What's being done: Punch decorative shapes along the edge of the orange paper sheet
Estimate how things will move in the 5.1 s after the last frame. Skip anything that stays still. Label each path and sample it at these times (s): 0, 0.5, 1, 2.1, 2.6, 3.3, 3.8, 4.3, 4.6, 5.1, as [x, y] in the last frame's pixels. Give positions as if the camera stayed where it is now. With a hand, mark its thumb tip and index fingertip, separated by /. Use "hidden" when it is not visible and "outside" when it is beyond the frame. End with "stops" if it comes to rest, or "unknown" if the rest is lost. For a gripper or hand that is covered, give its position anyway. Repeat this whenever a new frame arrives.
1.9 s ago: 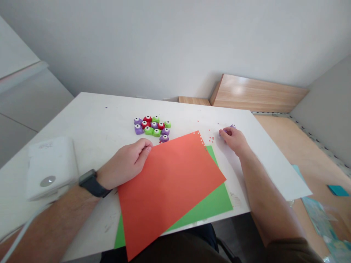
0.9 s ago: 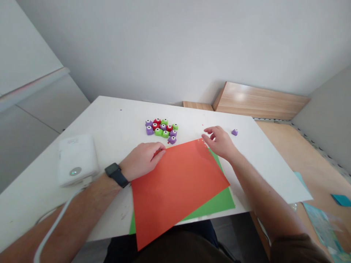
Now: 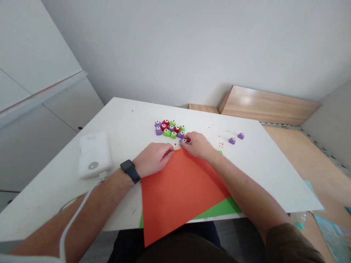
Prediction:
orange paper sheet: [181, 188] [182, 186] [180, 184] [178, 180] [178, 179] [179, 178] [179, 178] [180, 178] [180, 177] [181, 175]
purple craft punch: [183, 142] [204, 138] [215, 140] [226, 137] [224, 138] [221, 141] [220, 142] [220, 145] stops
right hand: [182, 143]/[184, 142] [206, 135]/[206, 138] [219, 140]/[218, 138] [225, 132]/[227, 136] [232, 128]/[235, 134] [221, 141]/[219, 141] [219, 147]/[218, 144] [219, 147]/[218, 149] stops

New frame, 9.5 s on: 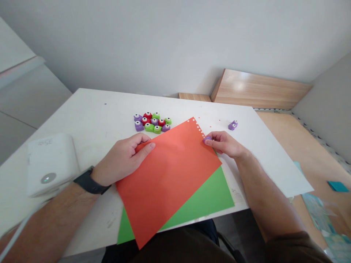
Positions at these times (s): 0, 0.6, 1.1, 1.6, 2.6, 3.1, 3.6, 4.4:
orange paper sheet: [166, 174] [166, 173] [166, 174] [165, 177] [164, 183] [164, 191] [163, 192] [165, 182]
purple craft punch: [207, 140] [208, 138] [212, 134] [221, 126] [227, 133] stops
purple craft punch: [166, 127] [166, 127] [166, 127] [166, 127] [166, 127] [166, 127] [168, 129] [213, 130]
left hand: [155, 145]/[151, 148] [155, 145]/[151, 148] [155, 145]/[150, 148] [155, 146]/[151, 150] [156, 150]/[152, 153] [158, 153]/[154, 157] [158, 153]/[156, 157] [157, 149]/[153, 153]
right hand: [204, 142]/[206, 145] [206, 139]/[205, 142] [212, 131]/[212, 137] [217, 128]/[219, 129] [231, 127]/[232, 131] [203, 129]/[205, 126] [168, 130]/[167, 127] [214, 130]/[213, 133]

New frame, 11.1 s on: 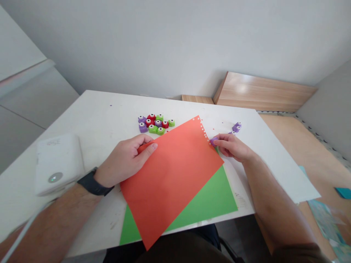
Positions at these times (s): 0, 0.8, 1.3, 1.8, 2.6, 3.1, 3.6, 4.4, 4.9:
orange paper sheet: [170, 174] [169, 175] [169, 176] [168, 179] [167, 184] [166, 187] [167, 192] [168, 186] [167, 179]
purple craft punch: [213, 141] [225, 129] hidden hidden [242, 131] [241, 130] [242, 134] stops
green craft punch: [172, 123] [172, 123] [172, 123] [172, 123] [172, 123] [172, 123] [172, 123] [218, 130] [217, 133]
left hand: [157, 146]/[154, 149] [158, 146]/[153, 149] [158, 146]/[154, 150] [158, 147]/[154, 152] [158, 149]/[154, 154] [158, 150]/[155, 155] [158, 152]/[157, 156] [158, 150]/[155, 156] [157, 148]/[154, 152]
right hand: [212, 141]/[212, 145] [221, 133]/[223, 127] unknown

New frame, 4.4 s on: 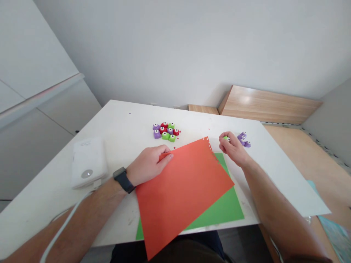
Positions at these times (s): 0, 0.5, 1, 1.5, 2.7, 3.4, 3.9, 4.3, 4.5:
orange paper sheet: [180, 188] [179, 182] [181, 177] stops
green craft punch: [225, 139] [224, 142] [222, 147] [222, 149] [221, 150] stops
left hand: [172, 155]/[169, 160] [171, 153]/[167, 156] [171, 150]/[167, 152] stops
right hand: [218, 138]/[219, 138] [224, 142]/[223, 143] [222, 148]/[221, 151] [222, 149]/[219, 152] [222, 151]/[219, 154] [221, 155]/[218, 157] stops

